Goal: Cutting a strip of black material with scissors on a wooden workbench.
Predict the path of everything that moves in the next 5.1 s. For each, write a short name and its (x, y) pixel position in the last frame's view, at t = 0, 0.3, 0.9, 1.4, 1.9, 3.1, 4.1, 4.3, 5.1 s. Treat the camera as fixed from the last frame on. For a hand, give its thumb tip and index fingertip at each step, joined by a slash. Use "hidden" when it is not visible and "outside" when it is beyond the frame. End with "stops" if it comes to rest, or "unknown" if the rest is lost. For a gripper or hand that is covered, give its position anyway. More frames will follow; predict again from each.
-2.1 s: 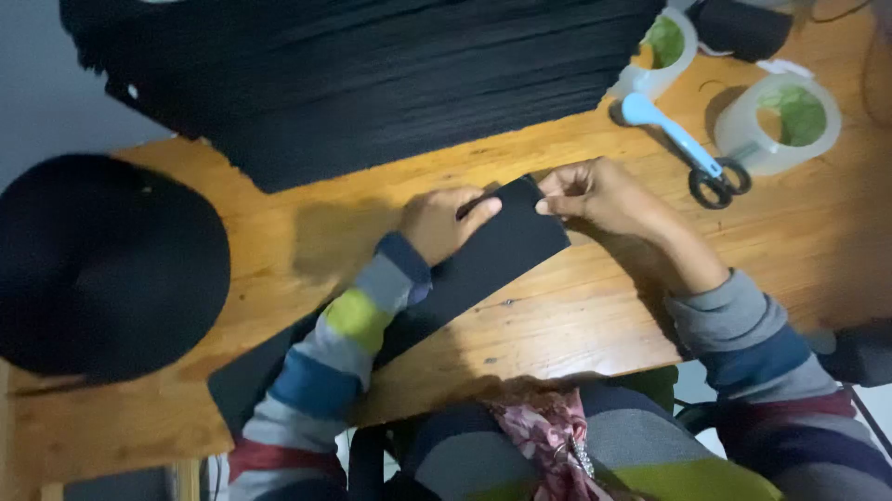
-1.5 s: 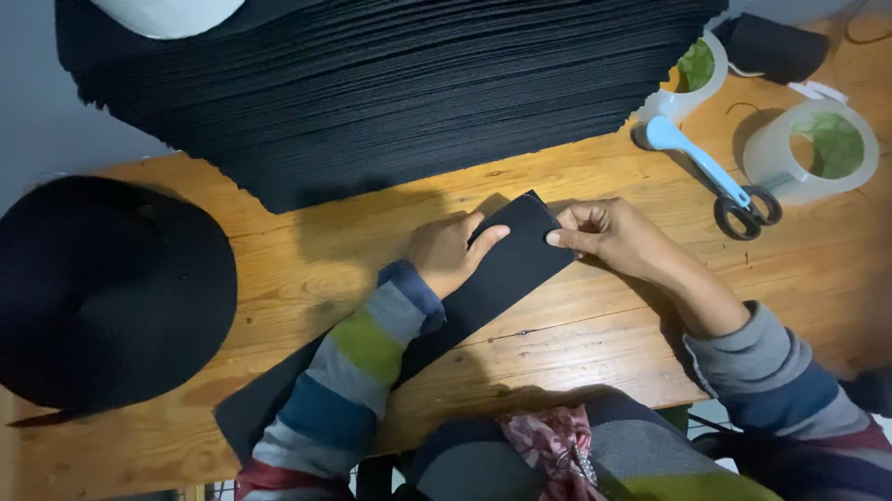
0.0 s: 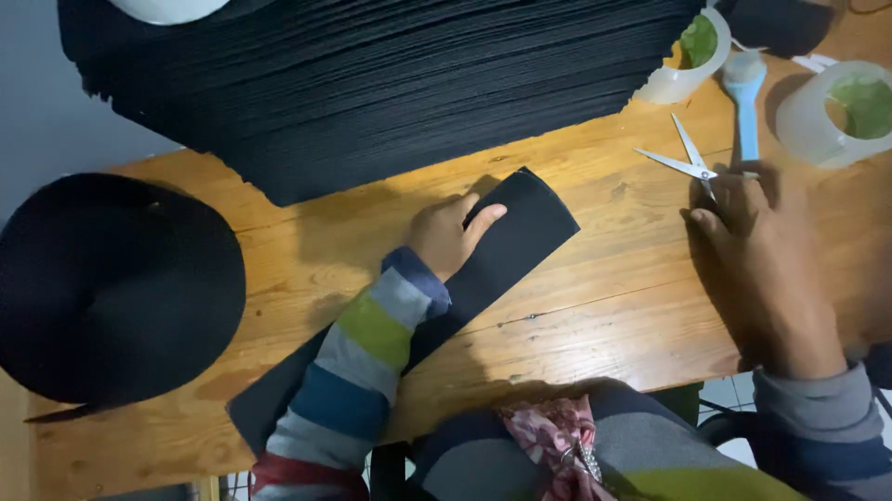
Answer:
black-handled scissors: (704, 174) (680, 187) (664, 186) (664, 186) (660, 190) (608, 254) (601, 247) stops
right hand: (697, 214)/(697, 197) (677, 221)/(686, 188) (565, 224)/(574, 235) (597, 204)/(593, 205) (694, 215)/(707, 189) (609, 296)/(615, 282) (610, 294)/(629, 271) (609, 292)/(624, 267) (610, 289)/(625, 261)

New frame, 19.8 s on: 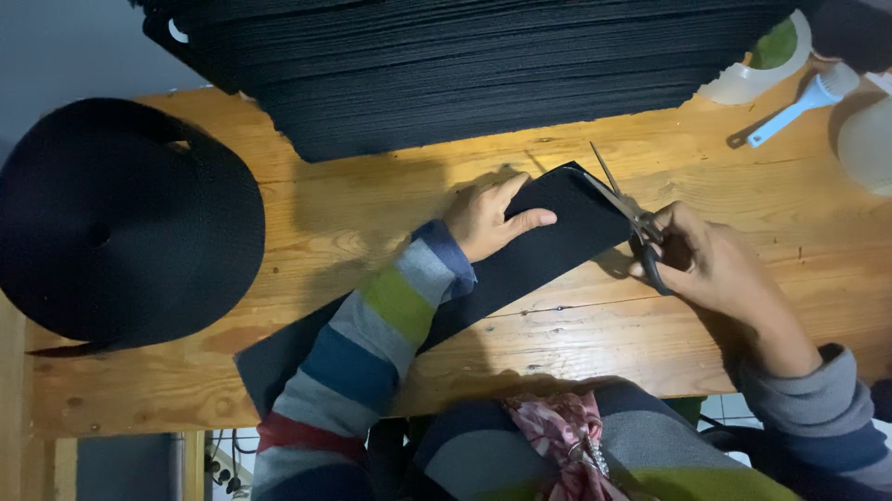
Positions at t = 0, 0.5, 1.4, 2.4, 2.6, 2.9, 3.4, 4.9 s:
right hand: (633, 272)/(658, 243) (634, 274)/(660, 242) (632, 270)/(656, 235) (650, 267)/(669, 229) (644, 274)/(664, 237) (641, 274)/(663, 241) stops

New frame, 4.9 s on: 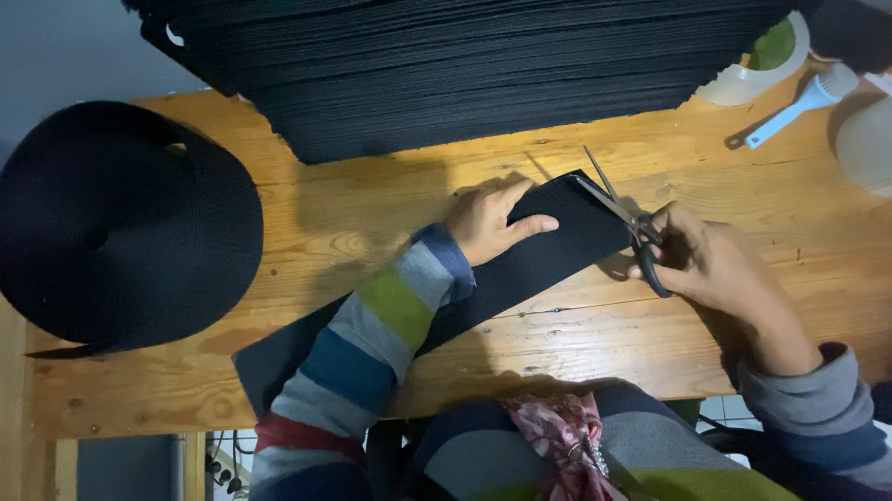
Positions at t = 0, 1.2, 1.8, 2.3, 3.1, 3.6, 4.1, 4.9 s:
black-handled scissors: (633, 224) (630, 220) (651, 212) (637, 223) stops

